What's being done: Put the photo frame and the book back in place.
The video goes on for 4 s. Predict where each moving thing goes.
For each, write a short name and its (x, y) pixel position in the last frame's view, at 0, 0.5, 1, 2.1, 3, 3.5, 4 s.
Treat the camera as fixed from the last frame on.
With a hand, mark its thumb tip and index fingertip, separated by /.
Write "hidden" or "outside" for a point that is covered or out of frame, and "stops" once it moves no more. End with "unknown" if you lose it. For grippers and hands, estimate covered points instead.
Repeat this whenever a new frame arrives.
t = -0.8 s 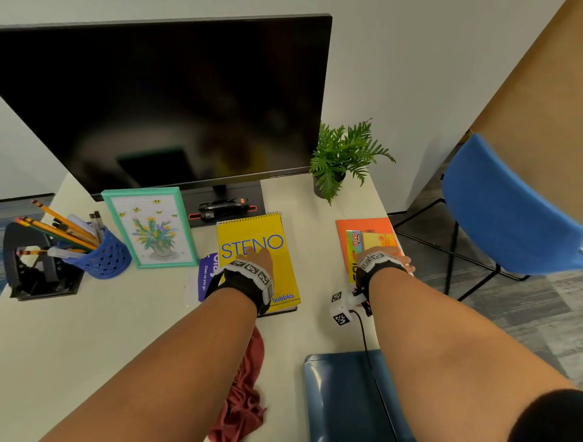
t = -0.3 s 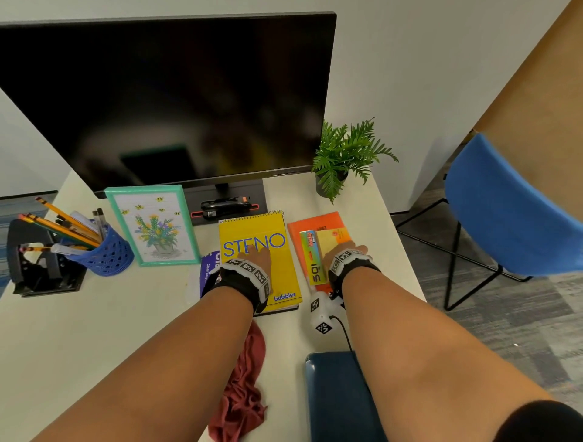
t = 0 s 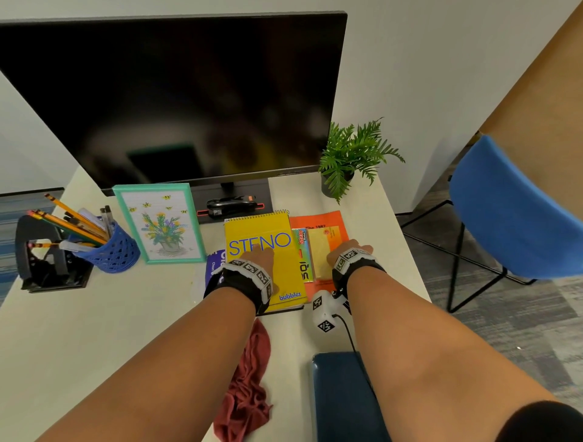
orange book with sticky-note pack: (321, 252) (320, 253) (320, 255) (266, 246) (259, 263) stops
left hand: (274, 291)/(267, 263) (276, 291)/(268, 261) (277, 291)/(268, 259) (227, 269)/(226, 260) (233, 271)/(231, 265) (232, 272)/(230, 267) (228, 280)/(228, 270)
right hand: (341, 273)/(345, 264) (333, 266)/(344, 253) (330, 262)/(340, 262) (274, 241)/(290, 231) (281, 278)/(285, 280) (280, 268)/(288, 273) (279, 274)/(293, 265)

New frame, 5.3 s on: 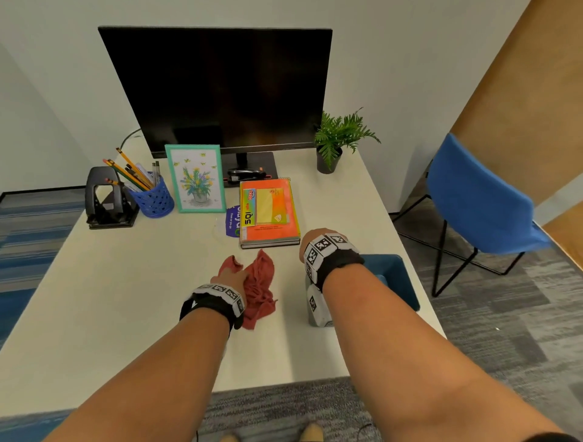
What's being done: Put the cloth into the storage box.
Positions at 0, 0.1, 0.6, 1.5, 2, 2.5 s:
red cloth: (254, 287) (252, 289) (222, 282) (195, 254) (253, 249) (272, 282)
blue storage box: (375, 284) (374, 285) (332, 271) (290, 271) (268, 285) (268, 285)
left hand: (246, 298)/(248, 276) (241, 303)/(242, 281) (210, 279)/(205, 278) (178, 252)/(181, 241) (245, 246)/(242, 224) (263, 241)/(256, 220)
right hand: (311, 257)/(310, 253) (316, 266)/(313, 255) (269, 262)/(272, 266) (215, 252)/(220, 231) (266, 233)/(268, 229) (298, 246)/(295, 235)

